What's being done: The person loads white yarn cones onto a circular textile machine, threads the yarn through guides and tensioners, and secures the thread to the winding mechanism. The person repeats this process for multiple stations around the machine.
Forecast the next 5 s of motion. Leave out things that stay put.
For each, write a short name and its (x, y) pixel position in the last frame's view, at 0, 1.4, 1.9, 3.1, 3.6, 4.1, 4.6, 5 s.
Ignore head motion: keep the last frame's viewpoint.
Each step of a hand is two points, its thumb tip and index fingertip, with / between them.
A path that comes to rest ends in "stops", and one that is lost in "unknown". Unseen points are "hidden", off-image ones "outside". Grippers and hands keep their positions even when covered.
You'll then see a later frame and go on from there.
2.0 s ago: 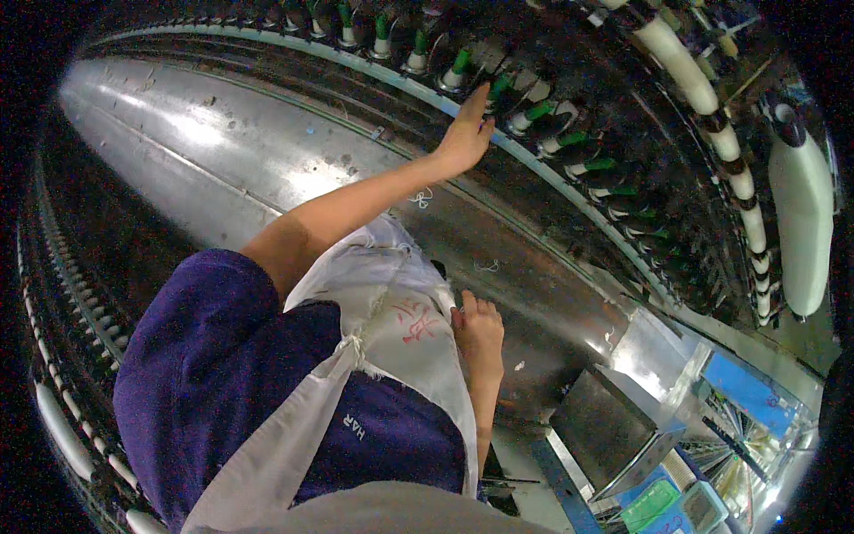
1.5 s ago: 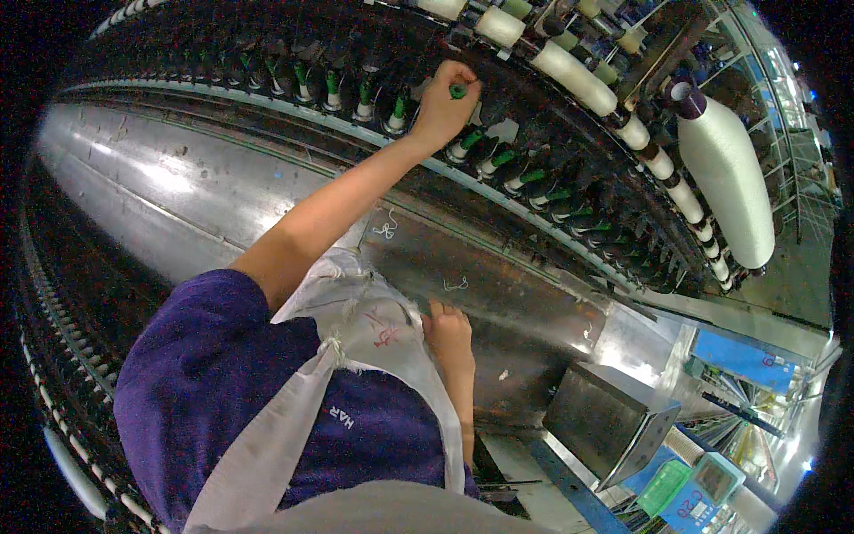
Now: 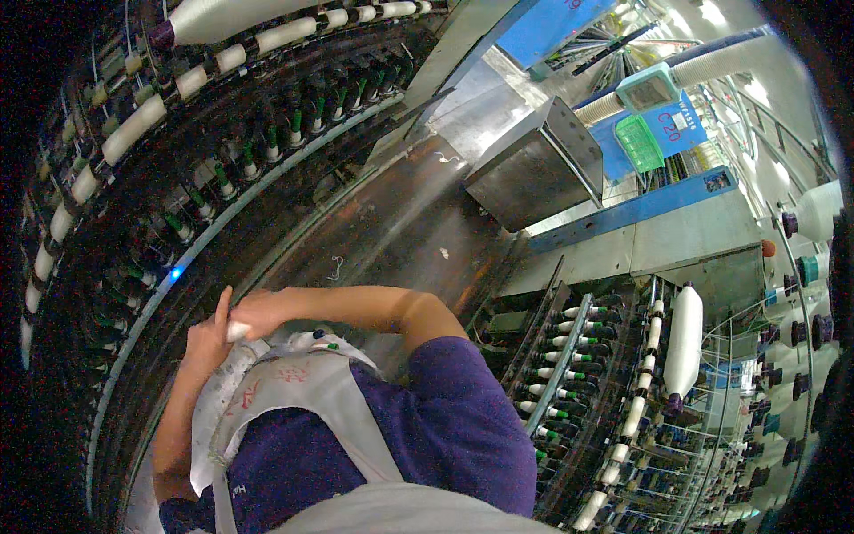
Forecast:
green bobbin with white yarn: (237, 330) (147, 425) (135, 411) (157, 227) (143, 258) stops
twisted white yarn cord: hidden hidden hidden hidden hidden (256, 447) (267, 444) (243, 422)
left hand: (225, 343)/(219, 291) (128, 412)/(134, 415) (132, 388)/(122, 393) (170, 213)/(163, 216) (185, 281)/(170, 272) (236, 437)/(238, 414) (237, 422)/(234, 420) (225, 391)/(224, 387)
right hand: (257, 334)/(254, 323) (213, 277)/(214, 270) (196, 234)/(192, 221) (125, 135)/(123, 148) (105, 154)/(106, 166) (122, 232)/(131, 225) (90, 124)/(93, 116) (180, 241)/(172, 226)

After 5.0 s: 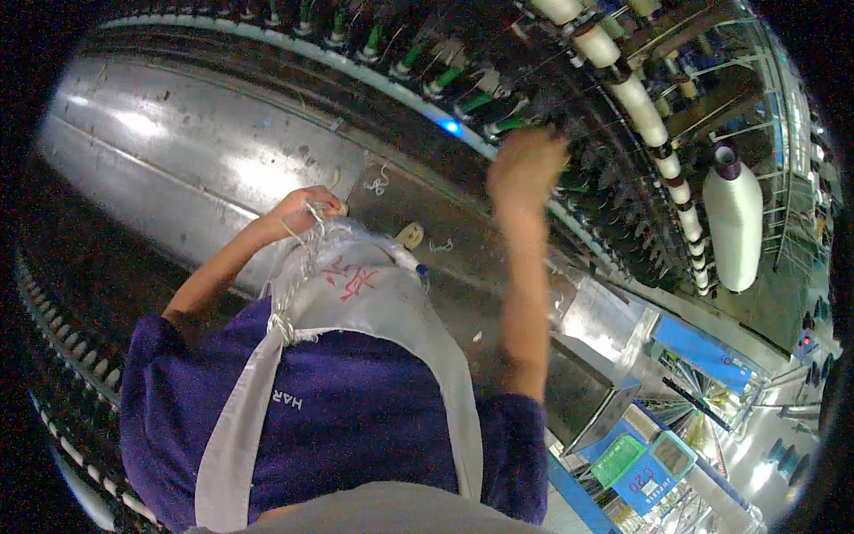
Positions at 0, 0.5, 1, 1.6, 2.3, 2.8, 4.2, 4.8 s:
twisted white yarn cord: (307, 247) (350, 174) (537, 174) (540, 148) (542, 144) (547, 108) hidden hidden
left hand: (333, 214)/(335, 210) (429, 211)/(451, 200) outside outside outside outside outside (593, 321)/(605, 334)
right hand: (505, 156)/(520, 144) (445, 207)/(451, 200) (681, 100)/(678, 94) (666, 83)/(665, 82) (663, 86)/(664, 84) (660, 50)/(653, 69) (453, 309)/(468, 303) (480, 386)/(486, 381)

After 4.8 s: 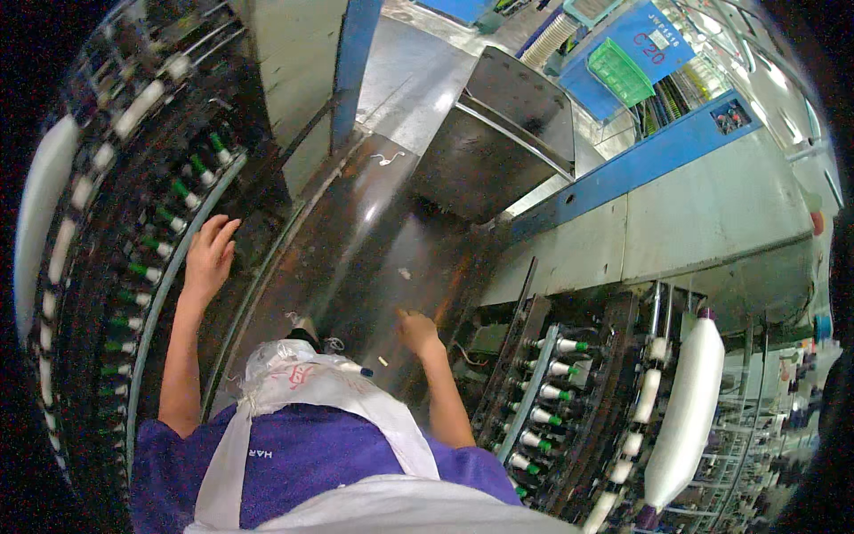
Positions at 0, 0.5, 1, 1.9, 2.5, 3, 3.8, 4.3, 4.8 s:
metal cart holding empty tubes: (496, 138) (496, 138) (498, 133) (532, 117) (574, 136) (609, 168) (661, 220) (668, 257) (673, 289)
left hand: (227, 242)/(235, 220) (447, 149)/(463, 124) (448, 125)/(473, 114) (481, 66)/(501, 72) (544, 79)/(558, 87) (591, 113)/(603, 123) (659, 169)/(665, 179) (677, 207)/(681, 218) (690, 239)/(693, 250)
right hand: (399, 326)/(397, 313) (483, 264)/(492, 255) (535, 176)/(537, 154) (515, 120)/(528, 115) (540, 107)/(559, 109) (581, 135)/(599, 141) (637, 185)/(651, 194) (653, 217)/(664, 228) (666, 237)/(674, 250)

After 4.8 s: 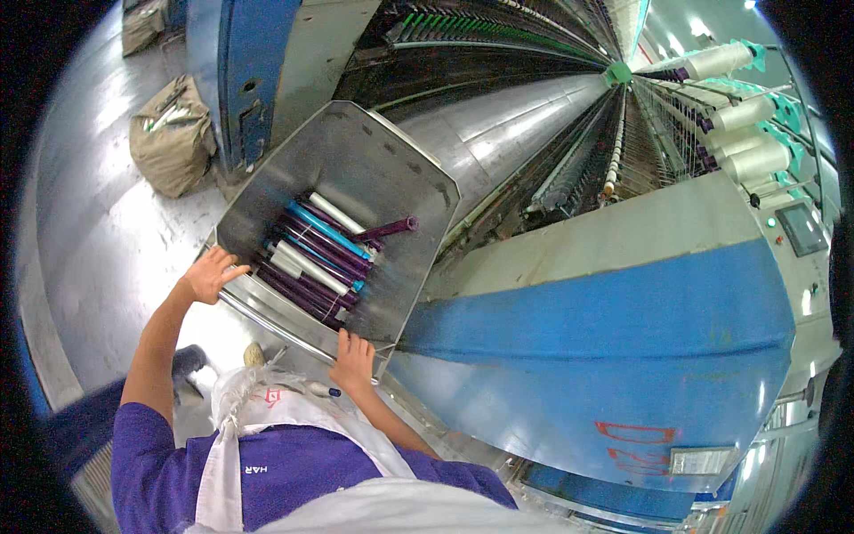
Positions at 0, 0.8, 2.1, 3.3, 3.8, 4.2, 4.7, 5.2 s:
metal cart holding empty tubes: (336, 234) (443, 118) (527, 69) (561, 59) (574, 63) (578, 64) (580, 58) (584, 61)
left hand: (216, 291)/(244, 268) (344, 138)/(374, 126) (481, 66)/(499, 66) (537, 59)/(545, 59) (553, 62)/(559, 62) (556, 61)/(562, 61) (564, 59)/(569, 58) (574, 69)/(579, 68)
right hand: (335, 362)/(342, 327) (425, 213)/(438, 187) (518, 113)/(526, 103) (561, 90)/(563, 84) (573, 88)/(575, 83) (576, 84)/(578, 79) (579, 78)/(581, 74) (582, 77)/(584, 73)

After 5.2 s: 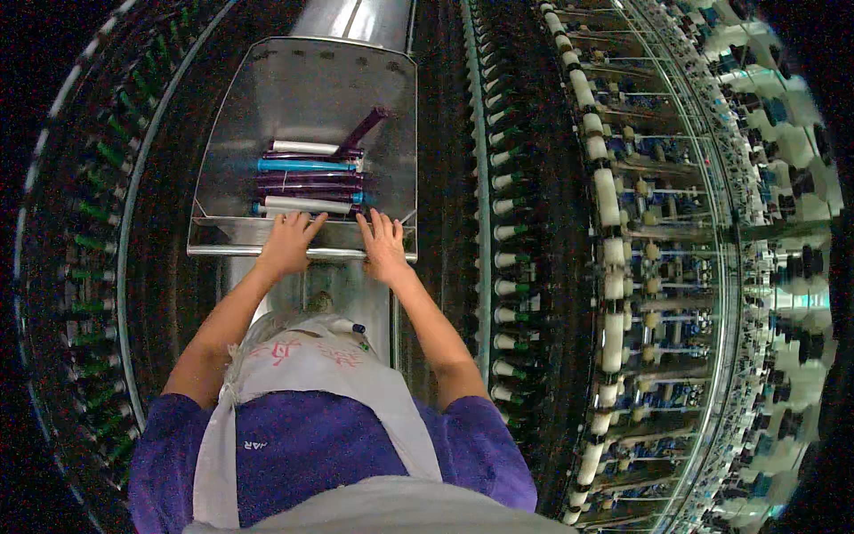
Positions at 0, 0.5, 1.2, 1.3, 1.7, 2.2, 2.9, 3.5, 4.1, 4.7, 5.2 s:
metal cart holding empty tubes: (310, 154) (353, 56) (341, 2) (337, 1) outside outside stops
left hand: (304, 254)/(323, 210) (318, 113)/(341, 82) (324, 39)/(336, 21) (324, 38)/(336, 18) (327, 38)/(336, 20) (500, 55)/(510, 52) (569, 117)/(586, 113) (567, 122)/(589, 116) (566, 122)/(591, 118) (571, 123)/(593, 118) (571, 116)/(592, 116)
right hand: (369, 262)/(363, 216) (625, 125)/(633, 114) (633, 159)/(641, 163) (627, 155)/(635, 160) (621, 154)/(628, 158) (605, 104)/(616, 95) (421, 211)/(424, 208) (385, 179)/(387, 179) (357, 175)/(364, 175) (342, 134)/(342, 132) (345, 136)/(343, 136)

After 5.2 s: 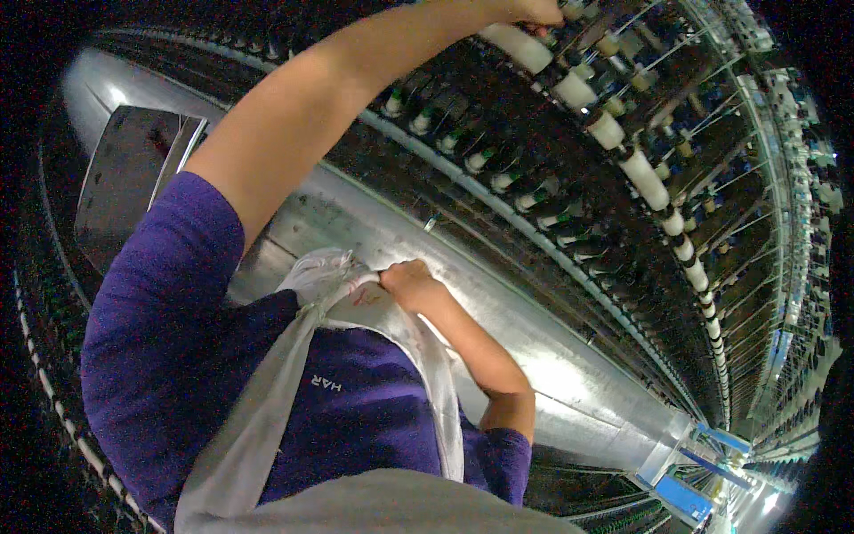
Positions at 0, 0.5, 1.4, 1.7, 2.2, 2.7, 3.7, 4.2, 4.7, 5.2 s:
left hand: (549, 16)/outside (453, 118)/(467, 92) (411, 227)/(425, 209) (402, 223)/(417, 206) (358, 272)/(376, 267) (338, 277)/(342, 277) (365, 291)/(358, 296) (360, 285)/(361, 283) (365, 282)/(368, 280) (362, 277)/(364, 277)
right hand: (398, 290)/(394, 288) (393, 287)/(390, 282) (390, 291)/(390, 287) (400, 293)/(402, 290) (394, 287)/(388, 280) (409, 304)/(411, 299) (396, 295)/(403, 292) (402, 293)/(406, 288) (401, 283)/(405, 275) (415, 262)/(418, 251)

